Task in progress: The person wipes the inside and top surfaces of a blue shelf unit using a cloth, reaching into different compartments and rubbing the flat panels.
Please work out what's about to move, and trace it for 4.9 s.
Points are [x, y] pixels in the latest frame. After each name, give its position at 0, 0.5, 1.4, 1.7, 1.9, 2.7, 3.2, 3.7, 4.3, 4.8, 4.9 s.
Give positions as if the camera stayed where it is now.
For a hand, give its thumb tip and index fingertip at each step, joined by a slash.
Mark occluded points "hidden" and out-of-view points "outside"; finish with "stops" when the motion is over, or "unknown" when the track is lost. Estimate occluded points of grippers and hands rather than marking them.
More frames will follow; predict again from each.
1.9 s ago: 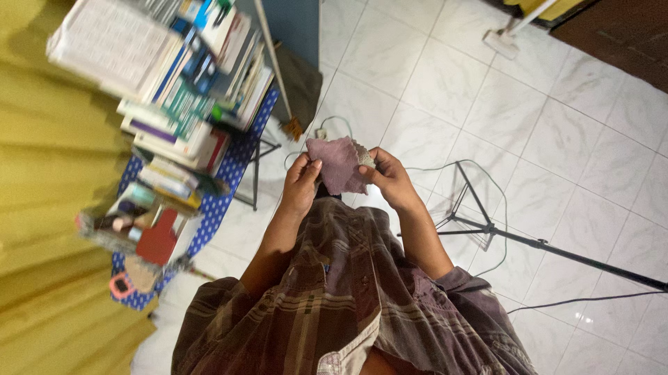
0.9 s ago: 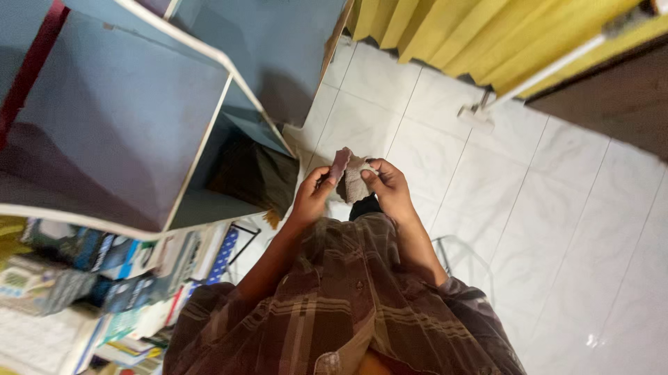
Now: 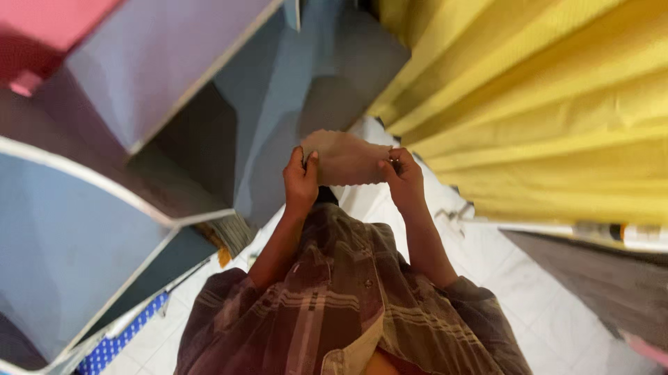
small grey-mauve cloth: [345, 158] outside outside outside outside outside [189, 43] [177, 77] [205, 43] outside outside
left hand: [314, 152]/[307, 159] outside [250, 55]/[230, 54] [246, 54]/[227, 51] [246, 54]/[227, 50] [223, 128]/[200, 129] [227, 122]/[197, 121] [215, 122]/[193, 118] [235, 97]/[205, 106] [293, 42]/[269, 33] [301, 40]/[276, 27]
right hand: [381, 162]/[382, 158] outside [275, 4]/outside outside outside [250, 36]/outside [183, 89]/[146, 47] [199, 108]/[165, 93] [214, 69]/[181, 35] outside outside

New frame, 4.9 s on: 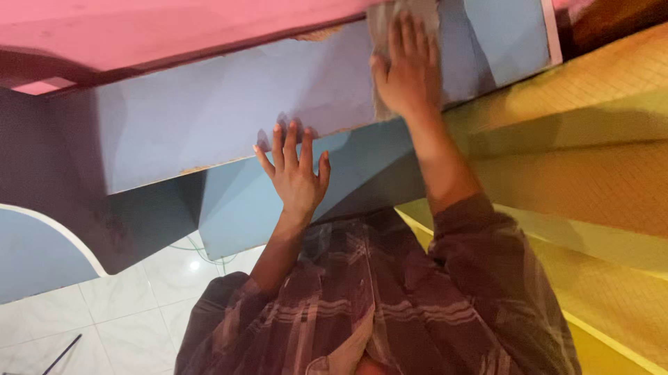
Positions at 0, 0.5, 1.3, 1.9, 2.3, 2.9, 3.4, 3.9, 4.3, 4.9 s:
small grey-mauve cloth: [401, 54] [433, 58] [348, 84] [269, 101] [214, 113] [199, 112] [218, 78] [239, 41] [256, 12] [214, 79]
left hand: [323, 158]/[308, 134] [309, 145]/[299, 125] [309, 170]/[302, 145] [252, 230]/[248, 220] [198, 221]/[190, 212] [184, 209]/[164, 194] [179, 224]/[174, 179] [237, 193]/[232, 156] [248, 194]/[246, 157] [249, 210]/[251, 182]
right hand: [373, 62]/[396, 20] [403, 48]/[435, 5] [316, 111]/[324, 71] unknown

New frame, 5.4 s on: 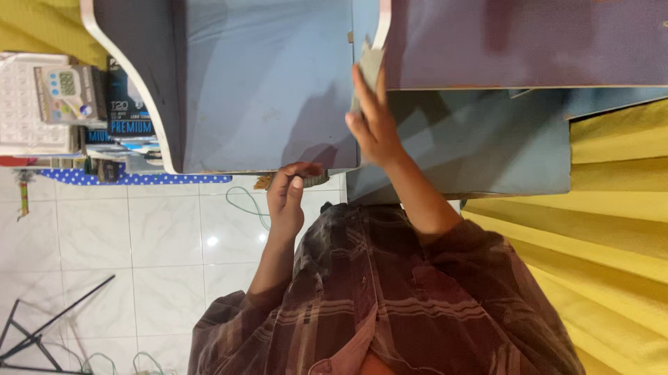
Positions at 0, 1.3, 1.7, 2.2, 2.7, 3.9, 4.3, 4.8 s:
small grey-mauve cloth: [367, 75] [386, 18] [472, 25] [547, 26] [576, 35] hidden [561, 61] [593, 19]
left hand: [301, 179]/[311, 166] [382, 123]/[379, 101] [422, 91]/[417, 58] [436, 96]/[438, 61] [431, 94]/[435, 62] [452, 99]/[456, 70] [468, 94]/[472, 65] [463, 78]/[462, 54]
right hand: [352, 109]/[363, 65] [369, 27]/outside [455, 47]/[471, 5] [535, 4]/outside [567, 39]/[584, 16] [600, 60]/[622, 35] [560, 76]/[569, 62] [555, 65]/[589, 21]

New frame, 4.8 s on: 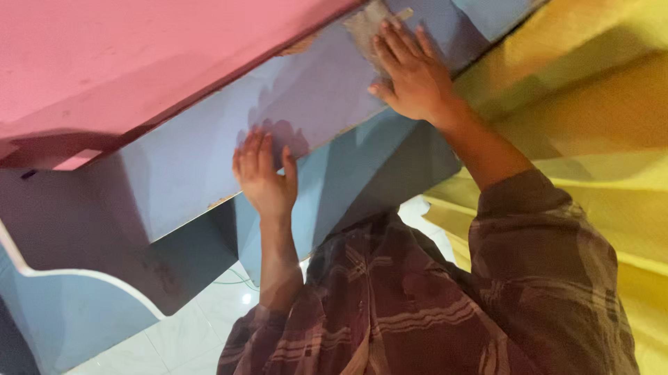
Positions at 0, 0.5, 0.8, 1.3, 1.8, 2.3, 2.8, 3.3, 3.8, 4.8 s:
small grey-mauve cloth: [378, 36] [309, 88] [336, 99] [298, 82] [233, 110] [252, 133] [263, 178] [231, 117] [218, 109] [303, 85]
left hand: [287, 149]/[270, 133] [271, 150]/[253, 139] [278, 145]/[257, 133] [261, 178]/[250, 167] [228, 215]/[219, 204] [239, 192]/[212, 175] [252, 176]/[244, 144] [184, 133]/[160, 123] [205, 210]/[201, 198] [273, 165]/[255, 143]
right hand: [373, 89]/[377, 38] [325, 103]/[325, 99] [343, 83]/[339, 79] [312, 110]/[308, 93] [255, 116]/[241, 92] [258, 120]/[254, 106] [275, 173]/[261, 155] [249, 87]/[241, 48] [188, 122]/[183, 76] [285, 104]/[279, 64]

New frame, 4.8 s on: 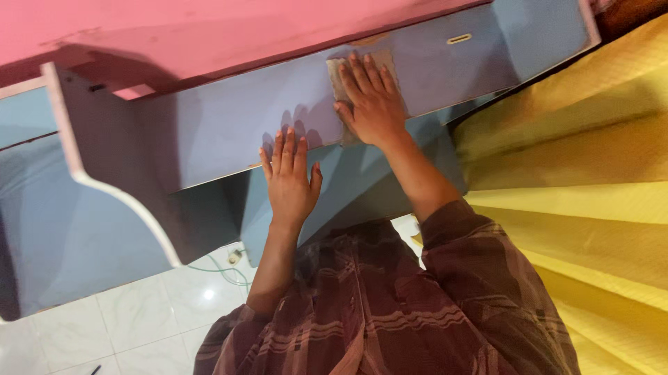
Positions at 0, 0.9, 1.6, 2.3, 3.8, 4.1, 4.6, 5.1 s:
small grey-mauve cloth: [362, 92] [446, 81] [416, 168] [384, 203] [415, 241] [363, 234] [328, 266] [285, 300]
left hand: [315, 164]/[303, 138] [333, 162]/[314, 137] [329, 210]/[312, 192] [343, 276]/[328, 258] [354, 299]/[338, 284] [330, 328]/[313, 315] [287, 335]/[262, 335] [281, 335]/[260, 335]
right hand: [338, 105]/[344, 65] [428, 69]/[444, 32] [440, 162]/[429, 150] [381, 200]/[384, 176] [395, 241]/[410, 218] [341, 240]/[351, 213] [315, 282]/[311, 254] [284, 321]/[265, 298]

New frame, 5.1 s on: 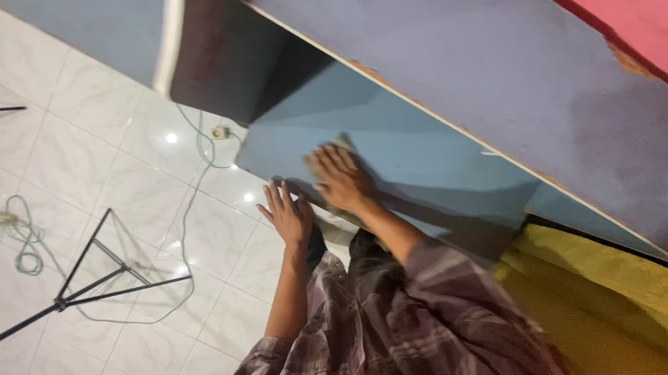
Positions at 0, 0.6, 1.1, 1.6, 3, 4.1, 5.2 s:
small grey-mauve cloth: [332, 167] [344, 85] [301, 167] [333, 84] [406, 186] outside [30, 3]
left hand: [301, 197]/[283, 182] [297, 197]/[278, 180] [280, 194]/[269, 174] [325, 189]/[321, 169] [354, 198]/[349, 179] [106, 13]/[109, 8] [376, 76]/[387, 75]
right hand: [316, 185]/[316, 151] [321, 87]/[328, 84] [300, 192]/[290, 166] [333, 63]/[341, 47] [411, 177]/[411, 168] [243, 135]/[247, 115] outside

